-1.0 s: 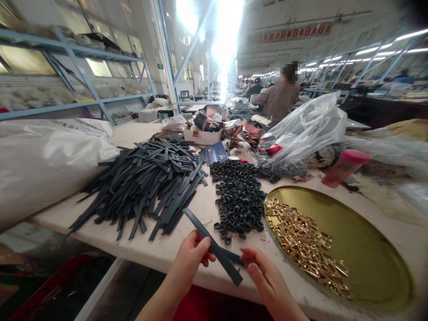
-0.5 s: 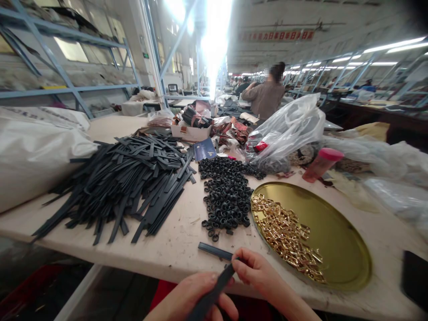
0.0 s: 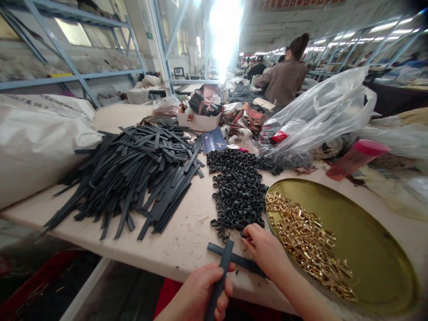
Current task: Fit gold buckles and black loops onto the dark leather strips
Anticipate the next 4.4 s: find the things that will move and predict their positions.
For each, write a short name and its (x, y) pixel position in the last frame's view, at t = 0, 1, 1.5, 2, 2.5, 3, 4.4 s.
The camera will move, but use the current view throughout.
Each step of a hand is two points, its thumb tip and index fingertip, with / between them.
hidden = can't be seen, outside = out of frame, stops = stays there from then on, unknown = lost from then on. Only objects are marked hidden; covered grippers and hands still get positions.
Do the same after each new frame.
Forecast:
dark leather strip: (219, 282) (241, 280) (255, 279) (248, 272) (242, 266) (245, 284) (246, 270)
gold buckle: hidden hidden hidden (282, 222) (259, 254) (256, 277) (240, 274)
small black loop: (243, 235) (255, 263) (256, 278) hidden hidden hidden hidden
left hand: (224, 270)/(233, 268) (243, 285)/(245, 299) (258, 281)/(255, 277) unknown
right hand: (246, 239)/(246, 242) (258, 266)/(253, 256) (256, 285)/(252, 267) (283, 220)/(280, 225) (258, 258)/(263, 258) (261, 270)/(247, 253) (252, 268)/(246, 277)

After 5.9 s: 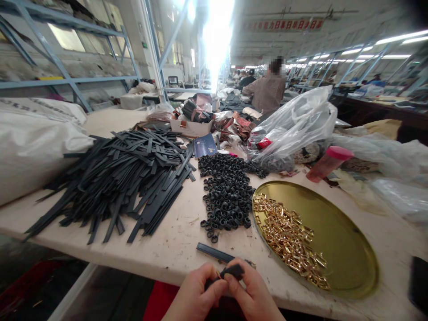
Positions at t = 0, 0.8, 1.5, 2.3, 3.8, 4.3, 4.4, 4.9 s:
dark leather strip: (226, 273) (201, 254) (220, 275) (221, 275) (232, 309) (234, 290) (235, 285) (234, 280)
gold buckle: (220, 275) hidden hidden (230, 269) hidden hidden hidden hidden
small black loop: hidden (216, 241) (226, 270) hidden hidden hidden hidden hidden
left hand: (226, 280)/(217, 291) (205, 256)/(207, 264) (223, 278)/(228, 277) (225, 275)/(219, 279) (230, 320)/outside (231, 299)/(235, 315) (234, 294)/(238, 310) (233, 284)/(236, 295)
right hand: (227, 274)/(227, 283) (215, 247)/(216, 248) (228, 267)/(225, 267) (230, 273)/(230, 280) (239, 310)/(236, 320) (240, 291)/(232, 291) (240, 287)/(232, 286) (239, 273)/(231, 269)

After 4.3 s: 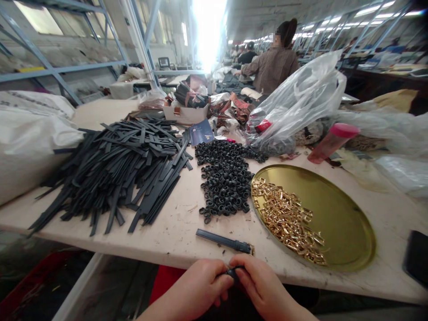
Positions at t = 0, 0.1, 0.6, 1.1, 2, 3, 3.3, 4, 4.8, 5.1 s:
dark leather strip: (229, 272) (231, 268) (230, 263) (214, 231) stops
dark leather strip: hidden hidden hidden (148, 204) (205, 242) (219, 237) (221, 251) (219, 235) (222, 235) (222, 246)
gold buckle: hidden hidden hidden hidden hidden hidden hidden (257, 205) (239, 220) (231, 238)
small black loop: hidden hidden hidden hidden (224, 210) (231, 226) (229, 242) hidden hidden hidden
left hand: (228, 280)/(232, 294) (230, 276)/(235, 289) (230, 266)/(233, 276) (165, 197)/(165, 195) (205, 246)/(206, 244) (217, 237)/(218, 249) (224, 252)/(226, 263) (224, 238)/(225, 245) (225, 234)/(227, 245) (224, 250)/(227, 260)
right hand: (237, 272)/(229, 272) (237, 269)/(229, 268) (235, 256)/(227, 253) (226, 244)/(227, 229) (226, 213)/(224, 211) (232, 227)/(235, 233) (232, 243)/(229, 237) (256, 210)/(254, 211) (242, 216)/(242, 213) (233, 237)/(230, 232)

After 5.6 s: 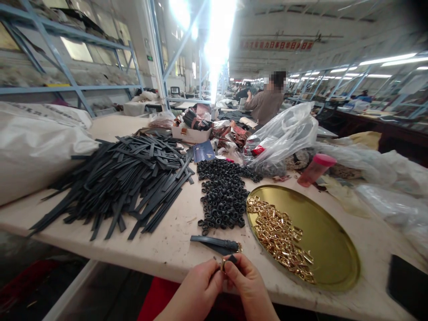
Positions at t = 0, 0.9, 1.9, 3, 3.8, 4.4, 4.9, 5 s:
dark leather strip: (225, 263) (224, 256) (215, 237) (218, 250) (219, 259) (221, 267) (218, 266) (217, 265)
gold buckle: (223, 265) (218, 255) hidden hidden hidden hidden (217, 261) (218, 259)
small black loop: hidden hidden (233, 219) (227, 245) (226, 256) hidden hidden hidden
left hand: (224, 270)/(227, 285) (223, 259)/(219, 267) (216, 237)/(215, 242) (218, 254)/(219, 261) (221, 260)/(222, 270) (224, 272)/(228, 268) (220, 267)/(216, 258) (219, 265)/(215, 260)
right hand: (227, 260)/(226, 263) (224, 256)/(225, 262) (235, 221)/(234, 222) (230, 233)/(225, 247) (229, 250)/(223, 252) (231, 260)/(227, 262) (229, 258)/(225, 264) (226, 262)/(221, 264)

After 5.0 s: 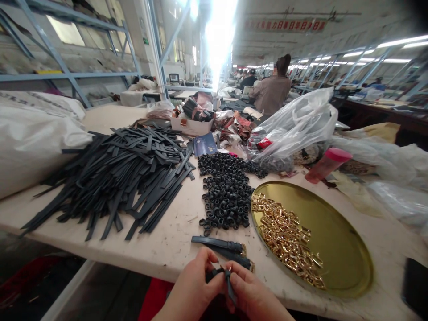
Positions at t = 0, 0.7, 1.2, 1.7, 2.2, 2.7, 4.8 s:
dark leather strip: (220, 274) (222, 266) (226, 280) (227, 301) (233, 319) (234, 310) hidden
gold buckle: (221, 267) (237, 257) (240, 266) hidden hidden hidden hidden
left hand: (223, 274)/(217, 268) (227, 271)/(227, 264) (229, 290)/(232, 276) (226, 311)/(234, 289) outside/(239, 307) (222, 311)/(236, 286) unknown
right hand: (230, 273)/(224, 272) (226, 254)/(228, 260) (230, 267)/(234, 271) (233, 297)/(231, 301) outside (237, 319)/(235, 313) unknown

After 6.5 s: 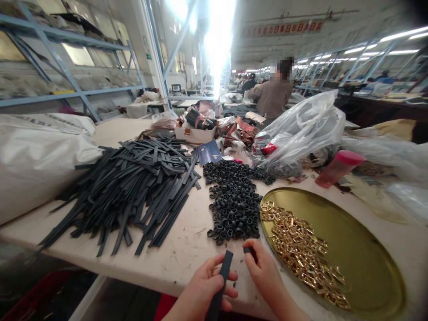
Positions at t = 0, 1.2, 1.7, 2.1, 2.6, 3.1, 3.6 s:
dark leather strip: (220, 284) (241, 283) (242, 277) (244, 272) (245, 266) (236, 263) (235, 280)
gold buckle: hidden hidden (286, 249) (291, 256) (260, 288) (252, 275) (248, 267)
small black loop: (248, 251) (247, 277) hidden hidden hidden hidden hidden
right hand: (245, 254)/(242, 251) (251, 282)/(251, 275) (285, 255)/(281, 256) (291, 255)/(291, 259) (257, 272)/(255, 271) (256, 271)/(255, 272) (255, 266)/(254, 263)

